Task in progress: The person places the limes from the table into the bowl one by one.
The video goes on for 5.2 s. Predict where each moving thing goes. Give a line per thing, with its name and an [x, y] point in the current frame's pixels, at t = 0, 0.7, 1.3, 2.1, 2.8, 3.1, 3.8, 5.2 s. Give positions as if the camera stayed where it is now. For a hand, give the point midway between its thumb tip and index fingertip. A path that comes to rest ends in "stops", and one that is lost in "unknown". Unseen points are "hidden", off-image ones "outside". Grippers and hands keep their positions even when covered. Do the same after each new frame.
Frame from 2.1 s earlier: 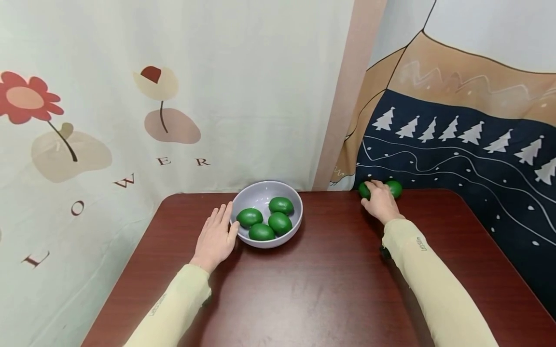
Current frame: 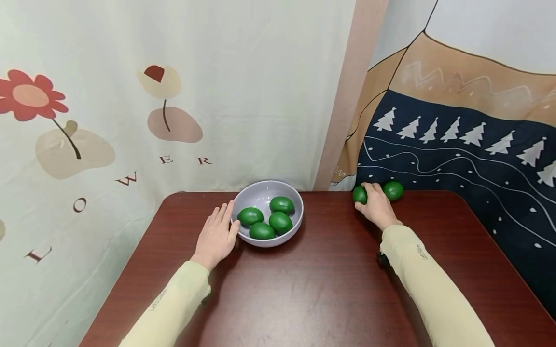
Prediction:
green lime: [361, 195] [354, 194] [351, 193] [346, 192] [340, 190] [338, 189] [331, 188] [311, 190]
right hand: [353, 193] [346, 192] [343, 190] [336, 190] [330, 188] [328, 188] [321, 187] [300, 189]

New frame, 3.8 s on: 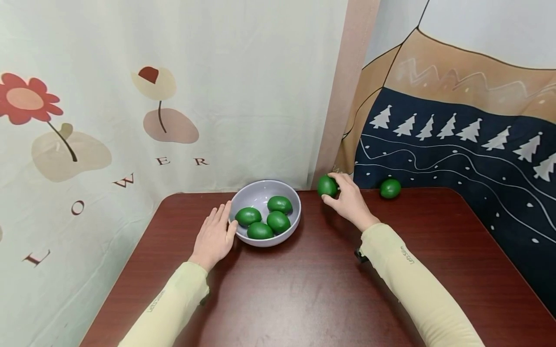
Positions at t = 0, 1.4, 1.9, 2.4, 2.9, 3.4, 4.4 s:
green lime: [328, 187] [308, 189] [299, 191] [291, 194] [283, 197] [277, 200] [266, 201]
right hand: [318, 186] [297, 188] [288, 190] [280, 194] [272, 196] [265, 199] [255, 199]

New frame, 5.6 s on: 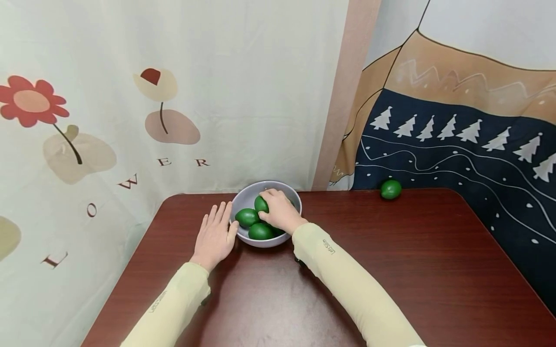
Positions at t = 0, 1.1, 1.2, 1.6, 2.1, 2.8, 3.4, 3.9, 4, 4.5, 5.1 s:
right hand: [250, 203] [250, 208] [250, 209] [252, 209] [256, 206] [265, 203] [274, 200] [283, 198] [284, 197] [294, 196] [308, 194]

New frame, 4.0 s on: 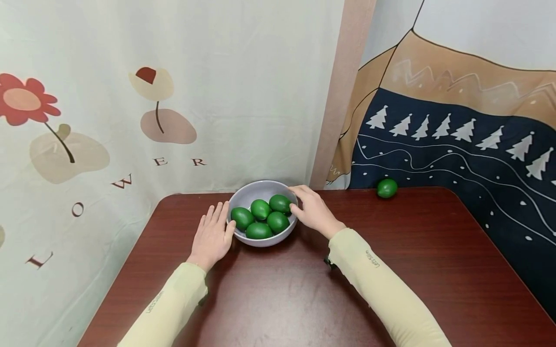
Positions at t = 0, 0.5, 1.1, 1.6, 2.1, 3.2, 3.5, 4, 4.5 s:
right hand: [281, 196] [291, 195] [305, 193] [317, 192] [328, 190] [352, 188] [357, 188] [368, 187] [375, 186]

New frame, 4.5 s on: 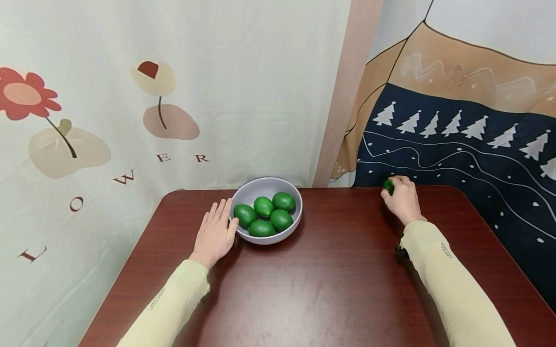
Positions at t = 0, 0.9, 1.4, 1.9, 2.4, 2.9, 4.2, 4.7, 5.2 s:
green lime: [391, 186] [391, 187] [391, 190] [391, 192] [390, 194] [390, 195] [376, 191] [368, 189] [362, 188]
right hand: [381, 184] [382, 185] [382, 188] [383, 191] [382, 194] [382, 195] [368, 189] [359, 187] [353, 186]

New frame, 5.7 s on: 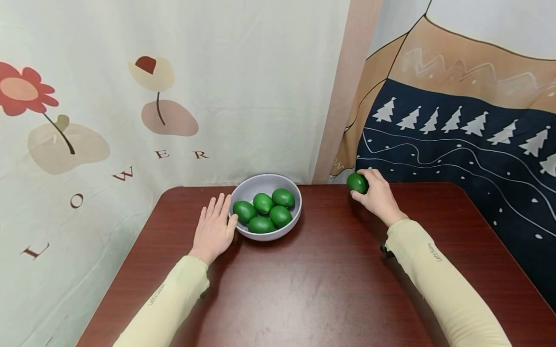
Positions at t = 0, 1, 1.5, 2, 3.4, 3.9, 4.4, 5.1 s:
green lime: [357, 183] [345, 181] [336, 181] [326, 182] [293, 187] [284, 188] [276, 188] [269, 188]
right hand: [349, 182] [335, 179] [326, 180] [315, 181] [283, 186] [273, 186] [264, 185] [257, 184]

